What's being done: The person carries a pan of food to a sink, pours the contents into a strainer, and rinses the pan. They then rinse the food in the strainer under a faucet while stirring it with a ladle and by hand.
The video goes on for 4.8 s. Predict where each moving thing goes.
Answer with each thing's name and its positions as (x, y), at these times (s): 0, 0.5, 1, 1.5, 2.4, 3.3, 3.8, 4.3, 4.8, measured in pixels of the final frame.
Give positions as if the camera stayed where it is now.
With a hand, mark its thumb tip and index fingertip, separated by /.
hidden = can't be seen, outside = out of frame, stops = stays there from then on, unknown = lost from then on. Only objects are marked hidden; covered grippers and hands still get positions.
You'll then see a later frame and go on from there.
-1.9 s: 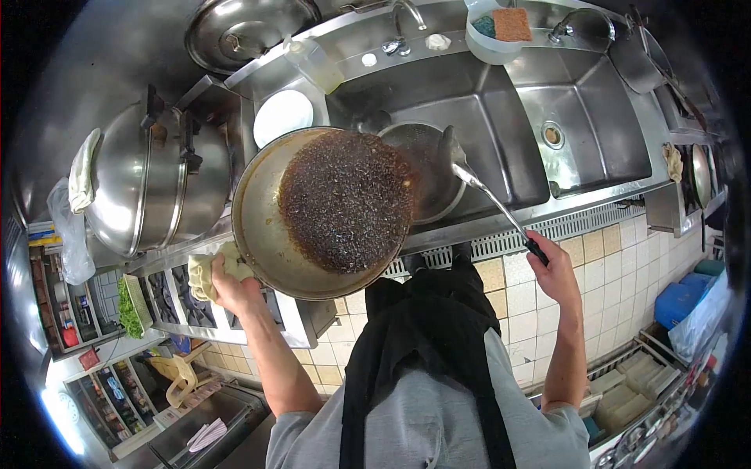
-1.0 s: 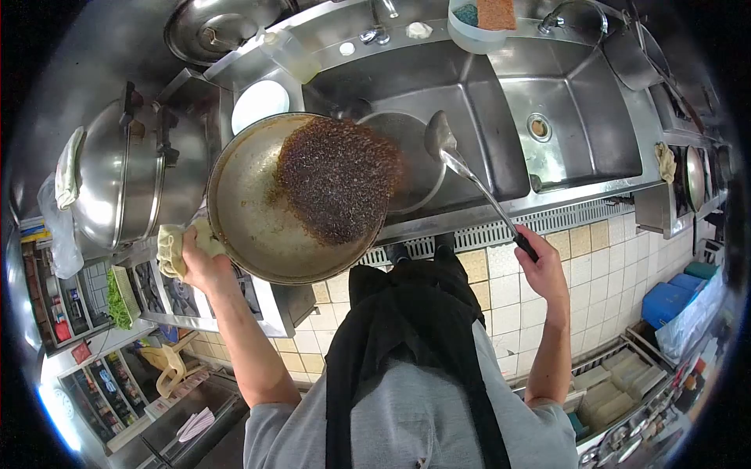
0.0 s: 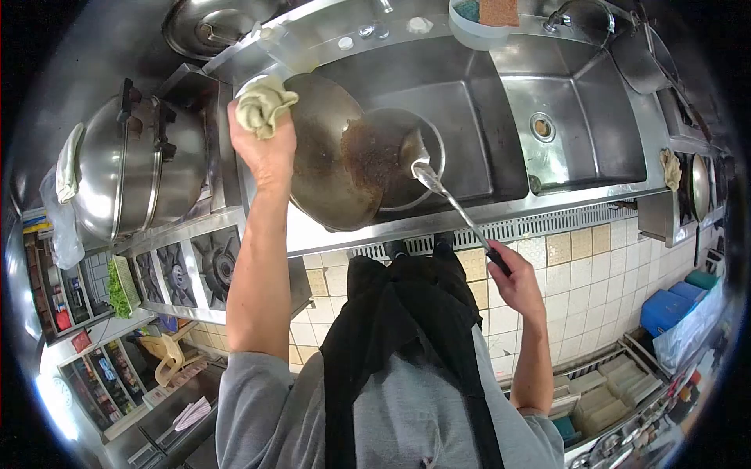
large metal wok: (325, 152) (314, 146) (279, 162) (258, 159) (258, 143) (266, 188) (519, 126) (592, 126) (568, 121)
long metal ladle with black handle: (453, 203) (350, 200) (380, 193) (382, 171) (400, 155) (431, 200) (564, 203) (597, 207) (589, 210)
pale yellow-green cloth: (265, 106) (236, 79) (180, 95) (164, 111) (161, 126) (150, 134) outside (561, 34) (546, 76)
left hand: (281, 101)/(255, 94) (260, 75)/(231, 66) (204, 87)/(182, 80) (186, 105)/(161, 92) (188, 113)/(142, 97) (167, 126)/(140, 109) outside (588, 48)/(567, 23) (558, 75)/(547, 67)
right hand: (491, 265)/(492, 242) (405, 246)/(395, 218) (415, 248)/(404, 219) (415, 231)/(409, 202) (438, 212)/(429, 190) (479, 299)/(484, 267) (585, 310)/(598, 292) (617, 293)/(626, 276) (609, 261)/(615, 249)

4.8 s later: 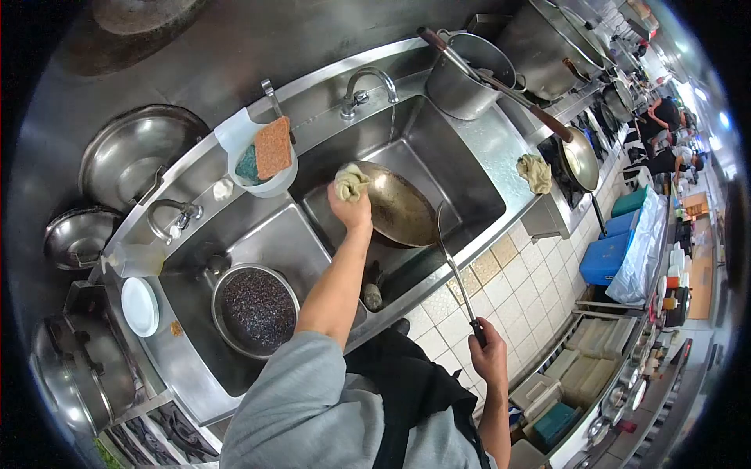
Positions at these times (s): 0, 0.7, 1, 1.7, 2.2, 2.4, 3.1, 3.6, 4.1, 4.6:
long metal ladle with black handle: (455, 271) (457, 236) (443, 226) (416, 203) stops
pale yellow-green cloth: (351, 183) (362, 256) (306, 399) (173, 388) stops
round metal strainer bowl: (255, 310) (255, 310) (255, 310) (255, 310) (255, 310) (255, 310) (258, 309) (272, 287) stops
chrome faucet handle: (177, 229) (177, 229) (177, 229) (177, 229) (177, 229) (177, 229) (177, 229) (177, 229) (177, 229) (197, 211)
left hand: (360, 180)/(345, 178) (358, 264)/(351, 248) (307, 407)/(287, 380) (181, 392)/(163, 387) (164, 329)/(162, 319) (168, 324)/(166, 314) (245, 343)/(250, 342) (260, 332)/(258, 324) (212, 272)/(217, 267) (185, 209)/(188, 212)
right hand: (475, 336)/(479, 320) (465, 302)/(464, 289) (456, 292)/(453, 280) (417, 296)/(419, 278) (342, 324)/(339, 320) (338, 327)/(334, 324) (338, 330)/(336, 328) (338, 330)/(337, 328) (334, 331)/(334, 329) (332, 332)/(332, 329)

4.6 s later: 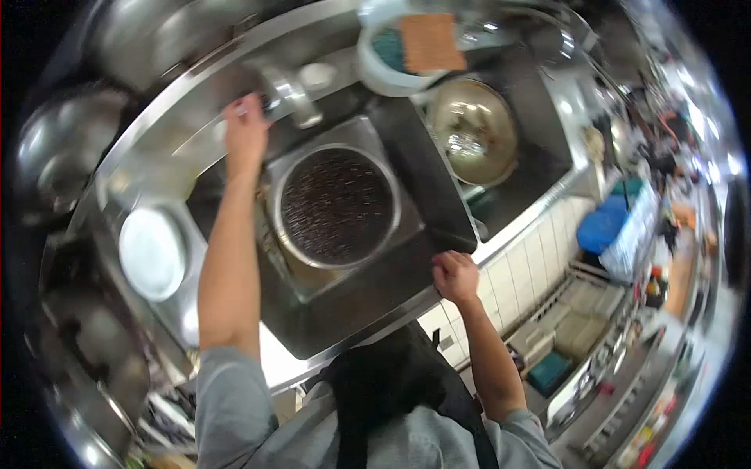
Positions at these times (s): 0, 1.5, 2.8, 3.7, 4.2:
long metal ladle with black handle: (465, 131) (465, 131) (449, 143) (510, 188) (397, 195)
left hand: (251, 96)/(242, 105) (284, 128)/(310, 119) (324, 156)/(307, 151) (331, 154)/(327, 147) (344, 152)/(341, 140)
right hand: (438, 266)/(438, 262) (311, 159)/(303, 138) (436, 146)/(436, 149) (524, 237)/(515, 216) (416, 226)/(412, 207)

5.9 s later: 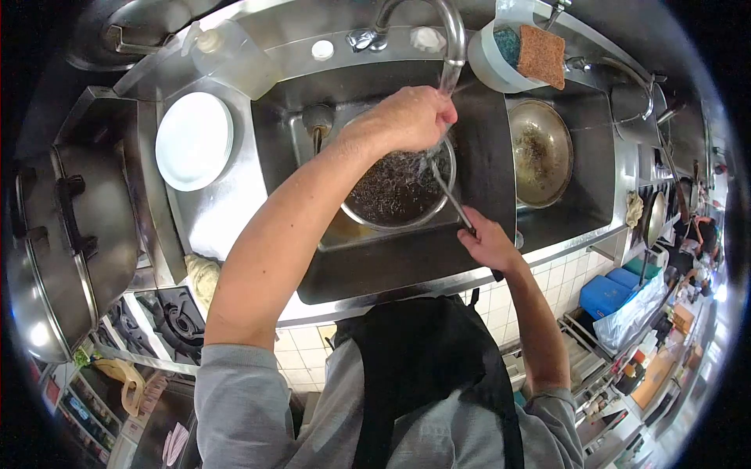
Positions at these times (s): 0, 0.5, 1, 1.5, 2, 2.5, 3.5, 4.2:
long metal ladle with black handle: (449, 197) (427, 193) (429, 213) (455, 223) (461, 255) (432, 223) (399, 190) (445, 208)
left hand: (441, 125)/(447, 119) (438, 130)/(442, 124) (439, 132)/(441, 125) (362, 35)/(342, 37) (369, 52)/(347, 43) (349, 106)/(326, 76) (273, 222)/(262, 202) (279, 224)/(264, 204)
right hand: (462, 232)/(461, 207) (440, 227)/(436, 197) (460, 261)/(453, 230) (491, 274)/(488, 246) (499, 305)/(497, 280) (463, 264)/(460, 240) (436, 229)/(430, 204) (485, 250)/(481, 225)

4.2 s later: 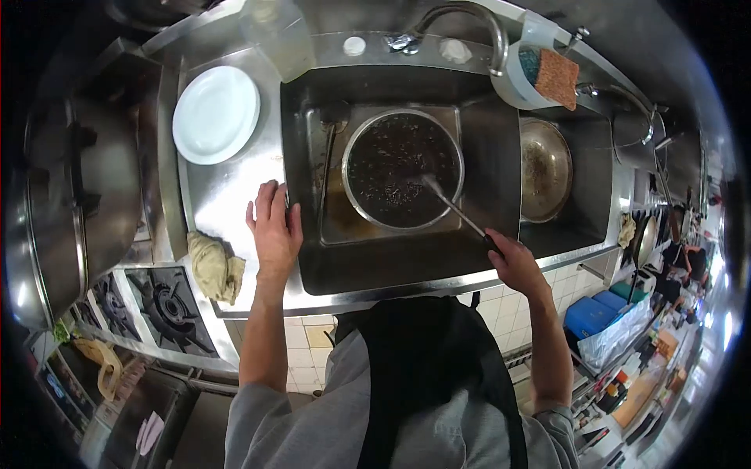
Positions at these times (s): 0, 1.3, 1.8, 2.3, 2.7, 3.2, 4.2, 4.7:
long metal ladle with black handle: (456, 210) (445, 207) (432, 211) (467, 185) (436, 188) (428, 211) (444, 231) (432, 185)
pale yellow-green cloth: (215, 267) (286, 191) (231, 248) (232, 239) stops
left hand: (295, 208)/(282, 186) (298, 207)/(306, 184) (235, 264)/(218, 247) (261, 259)/(223, 243) (267, 262)/(225, 241) stops
right hand: (492, 253)/(489, 229) (465, 236)/(466, 231) (455, 247)/(454, 251) (482, 223)/(487, 206) (454, 219)/(455, 213) (458, 244)/(454, 226) (475, 267)/(470, 244) (455, 225)/(454, 202)

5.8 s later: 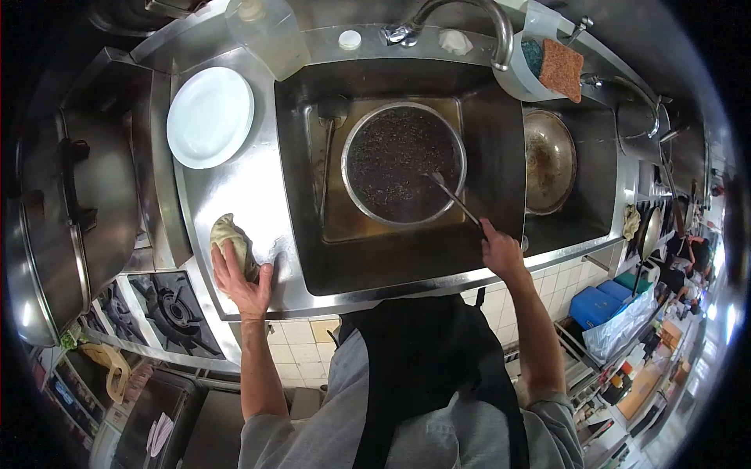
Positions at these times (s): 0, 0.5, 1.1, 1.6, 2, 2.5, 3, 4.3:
long metal ladle with black handle: (458, 203) (417, 191) (445, 184) (439, 209) (467, 236) (446, 211) (433, 180) (466, 203)
right hand: (485, 243)/(484, 219) (446, 234)/(445, 208) (472, 226)/(472, 203) (470, 248)/(466, 224) (500, 279)/(498, 254) (471, 247)/(469, 227) (455, 219)/(454, 198) (484, 246)/(486, 225)

